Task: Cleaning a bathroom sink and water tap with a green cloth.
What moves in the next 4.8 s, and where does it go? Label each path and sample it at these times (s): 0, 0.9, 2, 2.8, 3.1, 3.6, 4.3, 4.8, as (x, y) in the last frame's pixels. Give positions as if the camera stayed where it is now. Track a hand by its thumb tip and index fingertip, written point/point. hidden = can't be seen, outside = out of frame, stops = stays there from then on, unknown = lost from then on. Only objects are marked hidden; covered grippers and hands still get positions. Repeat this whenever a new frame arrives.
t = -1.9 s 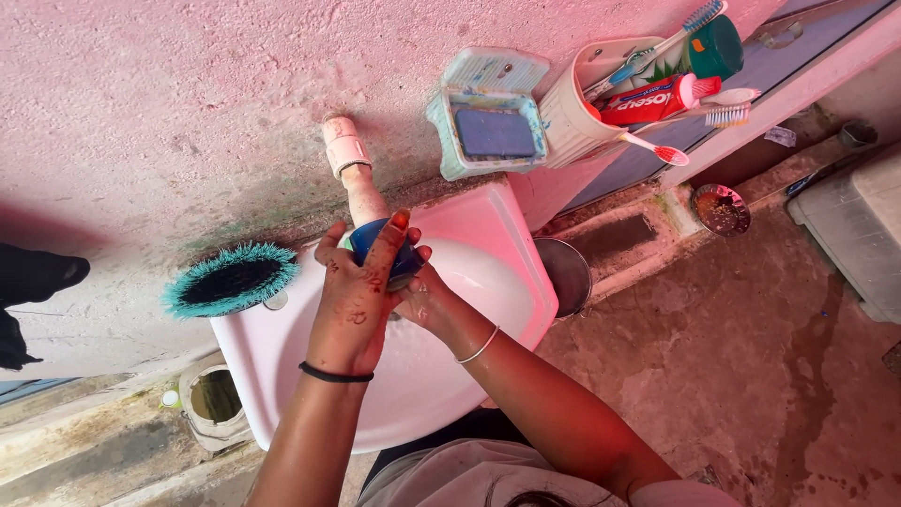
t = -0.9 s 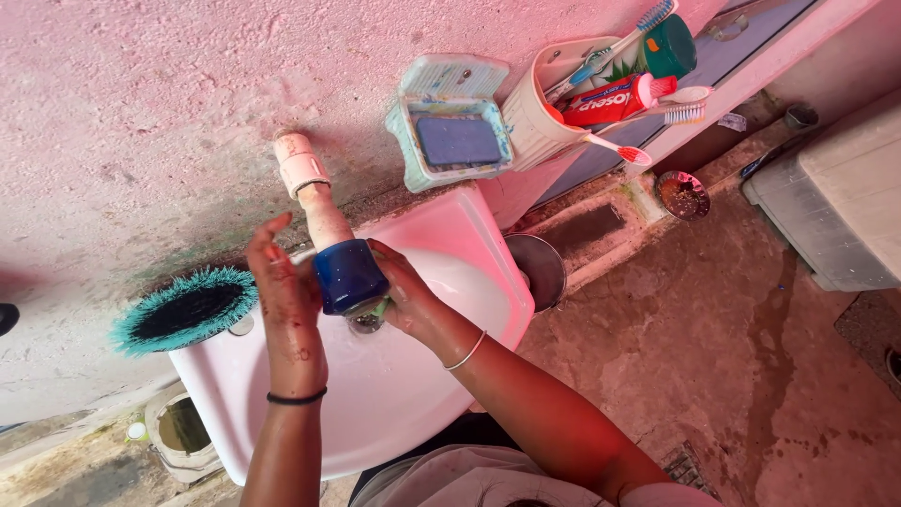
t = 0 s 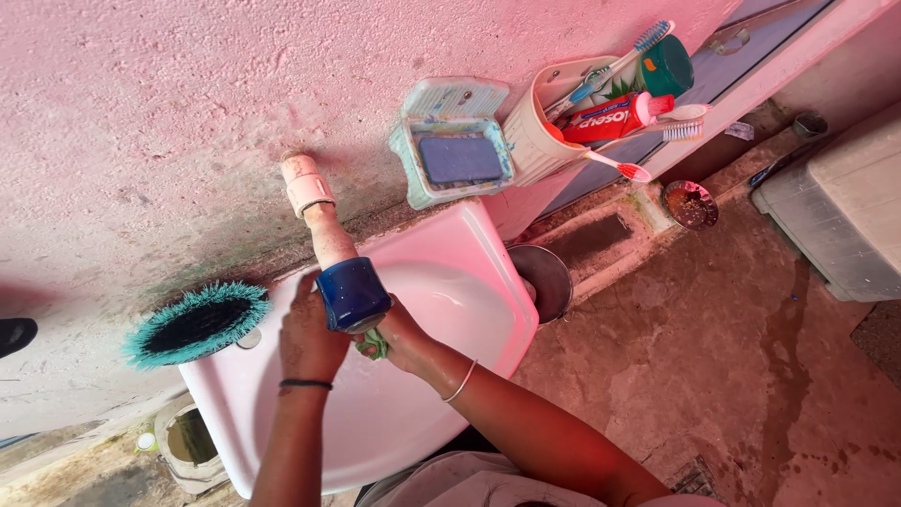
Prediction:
green cloth: (373, 344) (486, 298) (383, 330) (241, 297) (190, 308) (210, 312) (224, 304) (206, 381)
teal and black scrub brush: (197, 325) (421, 251) (457, 214) stops
left hand: (351, 308)/(336, 284) (453, 274)/(457, 228) (346, 331)/(347, 330) (182, 341)/(170, 332) (158, 366)/(138, 343) (155, 373)/(133, 352) (130, 385)/(133, 364) (101, 429)/(107, 383)
right hand: (354, 298)/(355, 314) (489, 266)/(486, 267) (396, 305)/(404, 296) (270, 319)/(254, 296) (231, 340)/(180, 308) (253, 331)/(208, 305) (253, 326)/(193, 333) (235, 422)/(205, 421)

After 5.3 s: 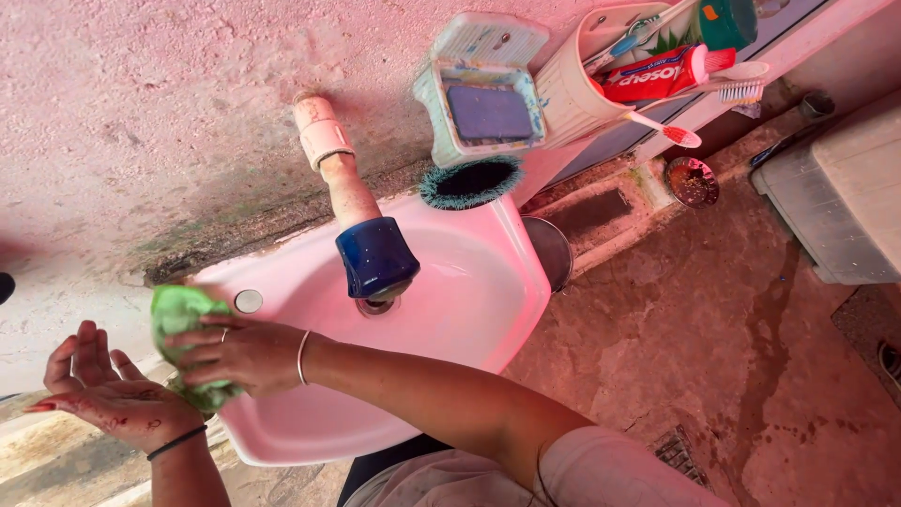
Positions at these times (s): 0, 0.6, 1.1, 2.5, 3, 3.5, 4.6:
green cloth: (187, 335) (371, 454) (550, 308) (325, 397) (483, 321) (521, 231) (351, 339)
left hand: (49, 400)/(72, 352) (189, 354)/(196, 339) (317, 341)/(318, 320) (305, 362)/(303, 340) (354, 327)/(360, 325) (450, 305)/(458, 312) (335, 340)/(351, 335)
right hand: (237, 392)/(192, 383) (397, 476)/(386, 476) (541, 332)/(541, 317) (340, 443)/(317, 407) (501, 351)/(473, 337) (540, 241)/(525, 230) (371, 320)/(384, 328)

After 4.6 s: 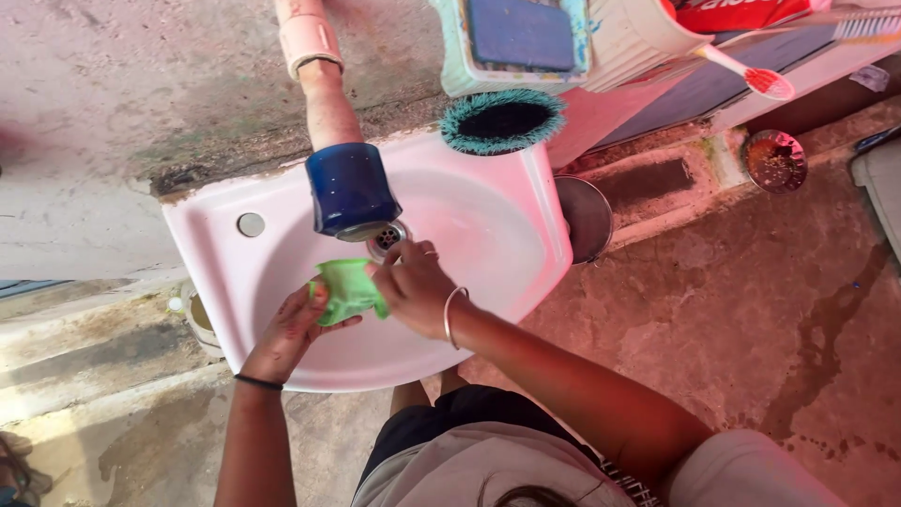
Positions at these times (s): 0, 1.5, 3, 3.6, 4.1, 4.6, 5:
green cloth: (349, 290) (236, 236) (263, 192) (208, 179) (421, 133) (469, 232) (418, 266)
teal and black scrub brush: (501, 121) (501, 121) (501, 121) (501, 121) (501, 121) (508, 164) (482, 240)
left hand: (333, 289)/(353, 285) (205, 313)/(160, 270) (220, 280)/(177, 258) (214, 215)/(196, 186) (244, 241)/(237, 203) (282, 195)/(279, 149) (301, 230)/(324, 197)
right hand: (370, 275)/(386, 284) (229, 273)/(232, 217) (264, 221)/(216, 189) (260, 210)/(215, 180) (411, 192)/(427, 149) (473, 262)/(485, 227) (433, 312)/(437, 261)

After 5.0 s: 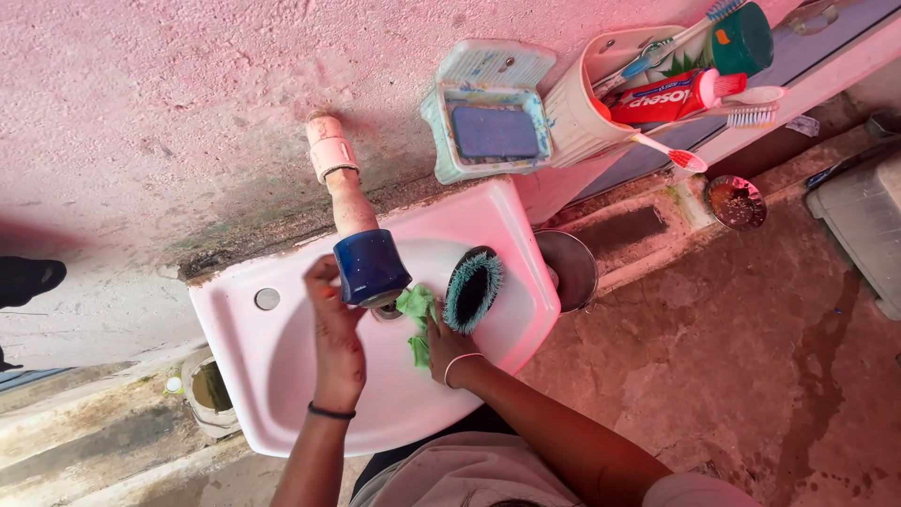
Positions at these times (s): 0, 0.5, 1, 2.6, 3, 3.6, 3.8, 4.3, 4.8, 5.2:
green cloth: (418, 317) (408, 304) (430, 343) (360, 372) (376, 376) (402, 381) (419, 341) (376, 311) (330, 278) hidden
teal and black scrub brush: (473, 289) (486, 257) (510, 189) (492, 204) stops
left hand: (325, 295)/(339, 265) (488, 296)/(456, 238) (486, 218)/(476, 176) (290, 265)/(309, 264) (319, 253)/(338, 240) (357, 233)/(331, 205) (356, 225)/(348, 211) (404, 264)/(414, 244) (356, 303)/(337, 276) (361, 284)/(351, 273)
right hand: (435, 358)/(434, 311) (433, 360)/(433, 330) (438, 358)/(433, 319) (373, 406)/(360, 368) (408, 274)/(393, 259) (418, 375)/(417, 371) (416, 314)/(406, 321) (394, 263)/(380, 256) (358, 292)/(370, 264) (378, 305)/(373, 253)

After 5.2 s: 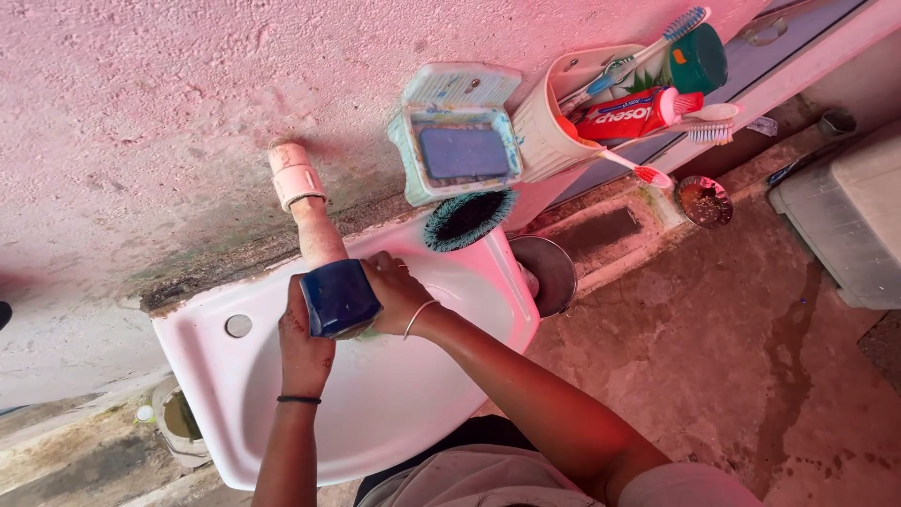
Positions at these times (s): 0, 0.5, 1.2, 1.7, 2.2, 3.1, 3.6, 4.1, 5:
green cloth: hidden hidden (315, 285) hidden hidden hidden hidden (365, 307) (371, 323)
dark blue tap knob: (339, 297) (339, 297) (339, 297) (339, 297) (339, 297) (334, 292) (333, 314) (338, 336) (338, 336)
left hand: (333, 302)/(323, 291) (310, 300)/(309, 285) (373, 292)/(354, 279) (355, 285)/(345, 275) (366, 307)/(353, 279) (317, 263)/(281, 247) (327, 276)/(349, 266) (299, 274)/(291, 247) (340, 288)/(321, 272)
right hand: (353, 323)/(345, 269) (329, 306)/(329, 281) (368, 265)/(355, 261) (329, 287)/(332, 263) (358, 272)/(333, 277) (348, 251)/(321, 261) (368, 253)/(340, 253) (373, 246)/(337, 258) (374, 272)/(355, 281)

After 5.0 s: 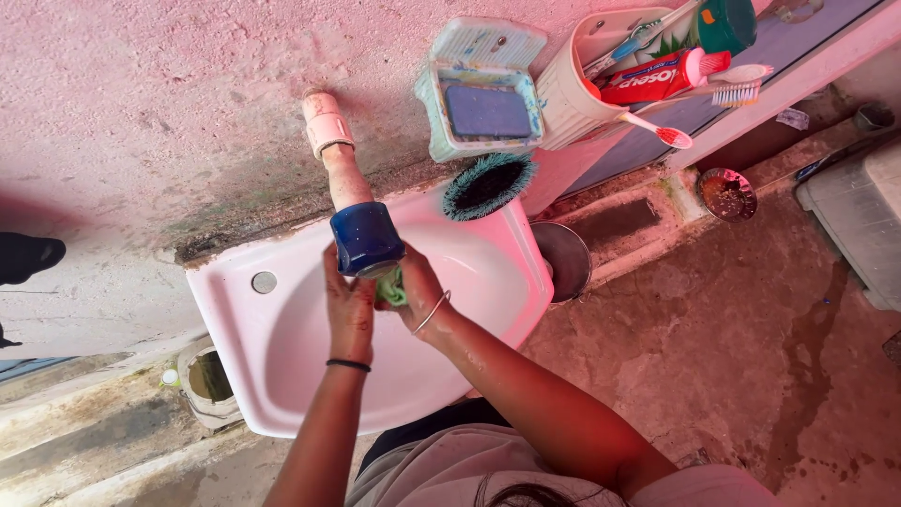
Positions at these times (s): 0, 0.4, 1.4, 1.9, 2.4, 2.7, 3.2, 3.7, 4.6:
green cloth: (390, 289) (396, 291) (408, 295) (446, 296) (405, 319) (226, 36) (332, 192) (351, 153) (316, 116)
left hand: (362, 252)/(344, 238) (374, 276)/(391, 276) (397, 293)/(391, 287) (436, 331)/(412, 278) (269, 344)/(264, 330) outside (166, 228)/(172, 223) (217, 191)/(202, 148) (222, 127)/(227, 110)
right hand: (394, 242)/(376, 250) (394, 262)/(376, 295) (425, 273)/(415, 265) (428, 302)/(436, 285) (529, 218)/(525, 211) outside (471, 135)/(470, 129) (430, 134)/(421, 88) (400, 67)/(388, 45)

